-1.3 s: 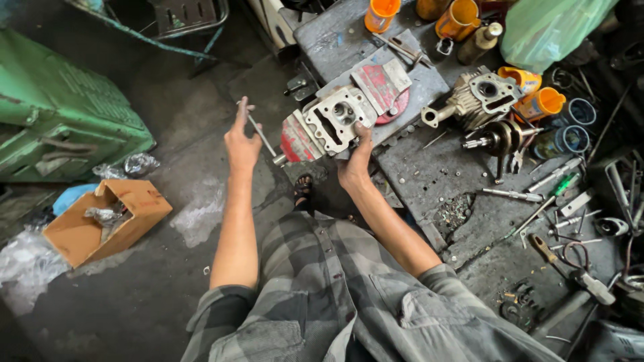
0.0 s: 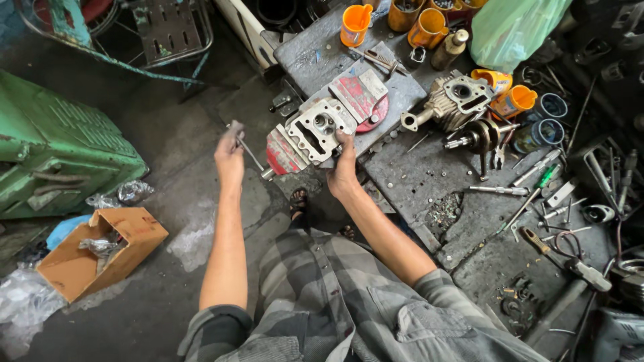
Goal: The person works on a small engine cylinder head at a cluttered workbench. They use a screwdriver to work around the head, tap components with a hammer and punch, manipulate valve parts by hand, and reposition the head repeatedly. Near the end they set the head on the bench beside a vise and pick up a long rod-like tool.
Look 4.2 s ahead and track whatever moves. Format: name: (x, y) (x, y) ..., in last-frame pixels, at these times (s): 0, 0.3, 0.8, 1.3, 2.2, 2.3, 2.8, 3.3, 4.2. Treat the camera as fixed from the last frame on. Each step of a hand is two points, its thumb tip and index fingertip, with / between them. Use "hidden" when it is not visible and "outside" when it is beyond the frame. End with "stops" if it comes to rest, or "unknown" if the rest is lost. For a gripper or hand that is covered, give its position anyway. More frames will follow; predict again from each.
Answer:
steel vise handle: (250, 154) (254, 152) (267, 178) (267, 180) (272, 185) (273, 186) (277, 189) (281, 193) (277, 200)
left hand: (238, 142)/(233, 117) (243, 100)/(259, 102) (307, 192)/(302, 189) (260, 160)/(277, 152) (287, 193)/(270, 189) (286, 194)/(269, 192) (330, 240)/(313, 236) (346, 233)/(334, 227) (332, 242)/(323, 237)
right hand: (340, 133)/(330, 127) (340, 131)/(329, 127) (337, 131)/(329, 127) (338, 134)/(328, 127) (337, 137)/(329, 135) (341, 149)/(335, 145) (399, 230)/(399, 222) (373, 182)/(366, 180) (406, 247)/(398, 230)

